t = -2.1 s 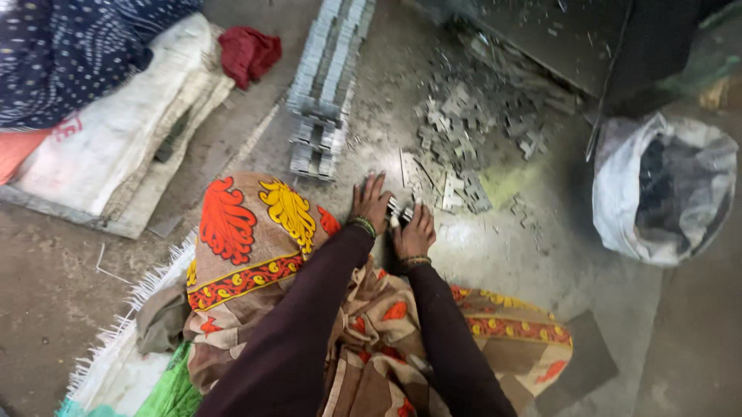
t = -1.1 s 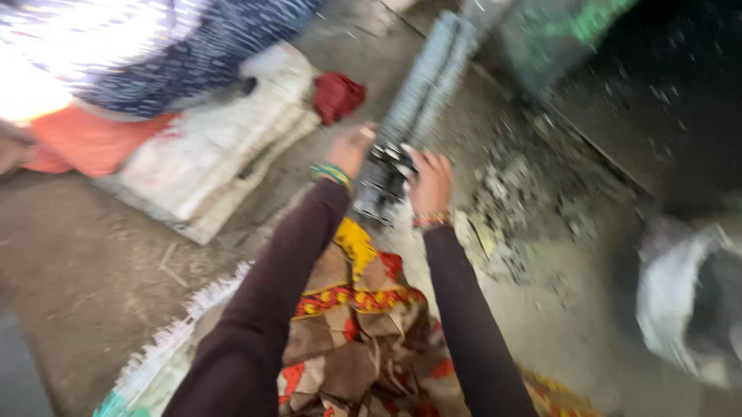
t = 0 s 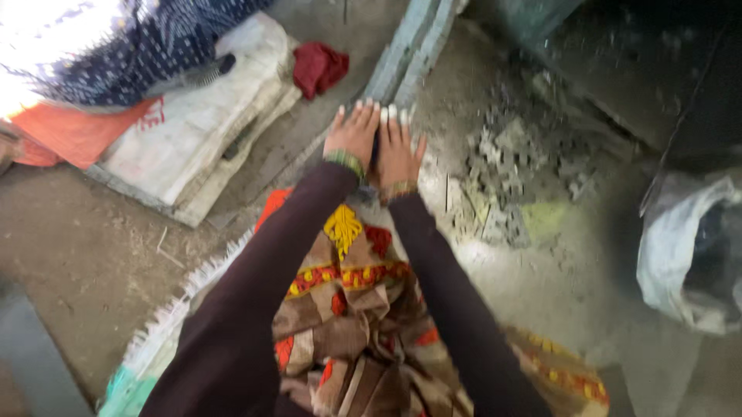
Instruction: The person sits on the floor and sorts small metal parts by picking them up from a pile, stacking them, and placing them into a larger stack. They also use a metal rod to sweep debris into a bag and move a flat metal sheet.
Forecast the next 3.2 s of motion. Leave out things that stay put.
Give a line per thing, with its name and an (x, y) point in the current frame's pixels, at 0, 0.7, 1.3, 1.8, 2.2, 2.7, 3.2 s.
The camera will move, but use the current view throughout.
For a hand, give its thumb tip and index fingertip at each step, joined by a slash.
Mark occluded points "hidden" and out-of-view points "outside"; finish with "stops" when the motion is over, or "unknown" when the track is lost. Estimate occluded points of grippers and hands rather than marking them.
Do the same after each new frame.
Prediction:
left hand: (365, 139)/(373, 107) (359, 141)/(368, 114) (360, 132)/(370, 100) (349, 92)/(352, 71) (368, 81)/(369, 67) (385, 38)/(392, 29) (399, 106)/(386, 48)
right hand: (371, 163)/(384, 124) (383, 172)/(390, 135) (381, 161)/(391, 124) (432, 126)/(419, 119) (431, 116)/(416, 101) (448, 73)/(437, 63) (405, 109)/(441, 89)

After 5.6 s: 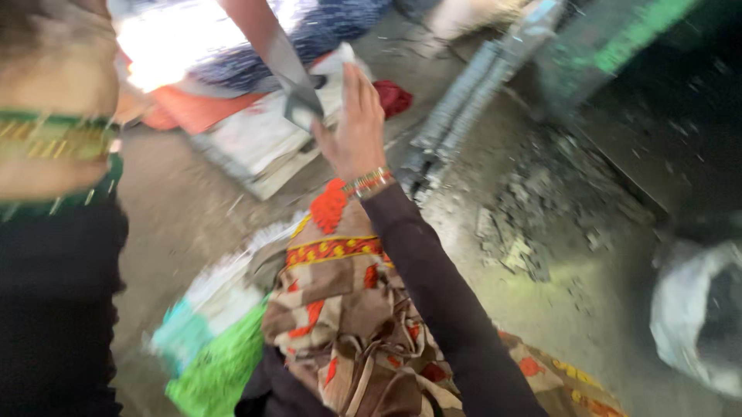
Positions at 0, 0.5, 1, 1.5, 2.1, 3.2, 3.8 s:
long flat metal sheet: (264, 37) (528, 79) (489, 92) (467, 120) (456, 145) stops
right hand: (319, 117)/(348, 68) (527, 90)/(534, 80) (504, 147)/(524, 135) (531, 284)/(539, 279) (503, 238)/(518, 215) (530, 268)/(543, 257) (523, 258)/(528, 254)

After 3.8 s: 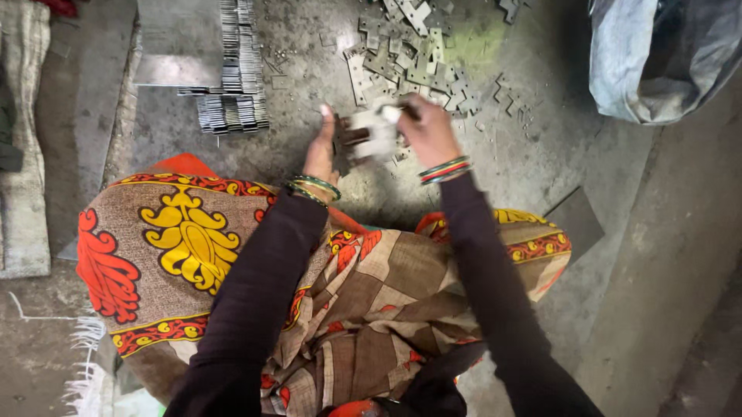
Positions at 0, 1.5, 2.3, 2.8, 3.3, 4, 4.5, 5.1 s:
bundle of notched metal plates: (343, 141) (349, 144) (351, 147) (342, 145) (345, 145) (359, 155) (347, 159) (344, 159)
left hand: (323, 112)/(360, 123) (340, 113)/(369, 130) (346, 118)/(369, 130) (341, 118)/(357, 129) (335, 112)/(366, 124) (340, 112)/(384, 131) (330, 122)/(365, 144) (335, 121)/(362, 135)
right hand: (397, 121)/(401, 108) (448, 96)/(455, 82) (425, 116)/(441, 95) (401, 129)/(416, 124) (399, 123)/(407, 113) (435, 113)/(439, 92) (424, 125)/(422, 107) (410, 144)/(413, 122)

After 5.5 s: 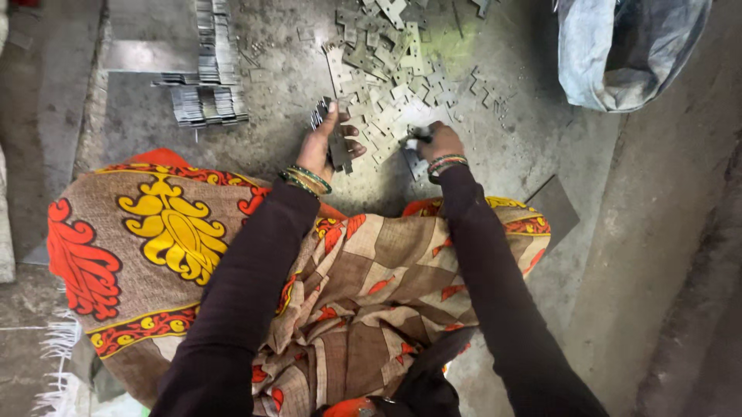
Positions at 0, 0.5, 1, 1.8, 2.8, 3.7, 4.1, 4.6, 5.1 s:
bundle of notched metal plates: (333, 136) (327, 133) (315, 136) (323, 117) (333, 135) (363, 138) (360, 122) (343, 122) (330, 117)
left hand: (330, 105)/(348, 116) (328, 106)/(342, 118) (309, 110)/(327, 121) (337, 110)/(332, 117) (333, 112)/(341, 118) (355, 105)/(378, 118) (344, 93)/(374, 103) (328, 99)/(352, 98) (308, 96)/(337, 89)
right hand: (421, 140)/(435, 133) (409, 165)/(425, 162) (369, 104)/(384, 86) (400, 118)/(408, 109) (398, 156)/(400, 131) (441, 105)/(447, 85) (483, 93)/(496, 66) (405, 102)/(404, 67) (404, 123)/(398, 102)

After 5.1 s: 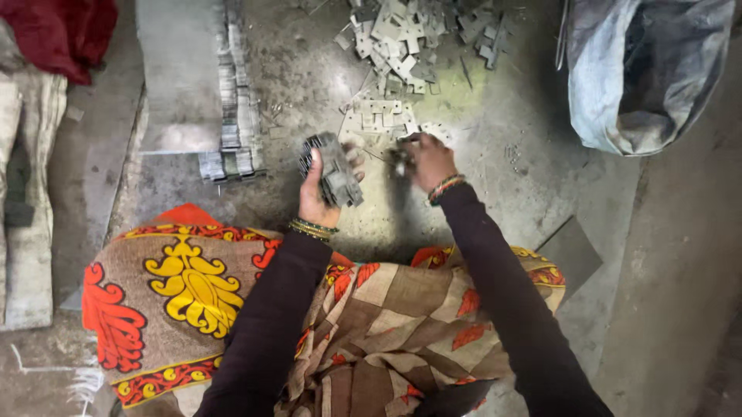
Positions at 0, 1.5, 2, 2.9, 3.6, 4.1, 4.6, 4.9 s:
bundle of notched metal plates: (332, 169) (313, 164) (319, 164) (334, 169) (347, 175) (347, 172) (351, 171) (358, 174)
left hand: (310, 152)/(338, 143) (309, 149)/(308, 140) (306, 147)/(323, 141) (337, 154)/(343, 146) (338, 163)/(351, 153) (339, 159)/(356, 148) (342, 155)/(360, 146) (343, 155)/(369, 148)
right hand: (408, 166)/(401, 145) (376, 124)/(383, 107) (380, 131)/(366, 111) (397, 166)/(400, 154) (407, 162)/(414, 153) (407, 163)/(410, 152) (433, 124)/(436, 115) (427, 153)/(450, 135)

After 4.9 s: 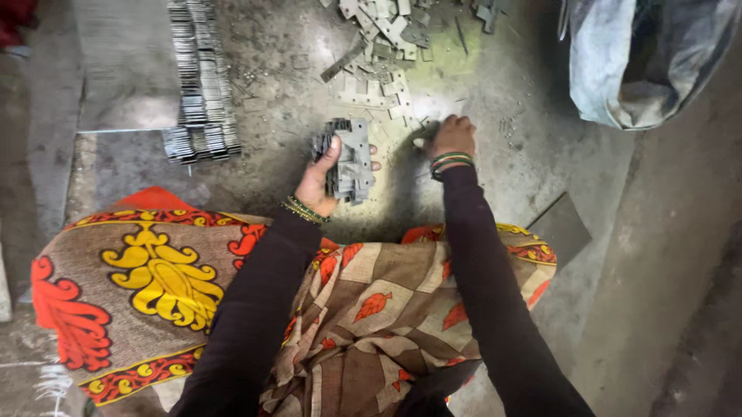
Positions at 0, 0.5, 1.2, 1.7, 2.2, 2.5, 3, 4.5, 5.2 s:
bundle of notched metal plates: (347, 159) (337, 155) (335, 154) (333, 144) (337, 141) (329, 139) (323, 140) (328, 136) (330, 131)
notched metal plate: hidden (423, 116) (359, 115) (339, 134) hidden hidden hidden hidden hidden
left hand: (330, 138)/(358, 130) (331, 136)/(347, 127) (322, 132)/(346, 127) (330, 135)/(348, 116) (323, 131)/(333, 114) (315, 127)/(333, 111) (304, 129)/(321, 107) (321, 129)/(329, 109) (314, 136)/(325, 108)
right hand: (421, 135)/(446, 115) (408, 136)/(426, 100) (391, 131)/(379, 115) (409, 147)/(423, 125) (408, 107)/(424, 88) (402, 106)/(412, 88) (368, 113)/(384, 94) outside (423, 42)/(423, 8)

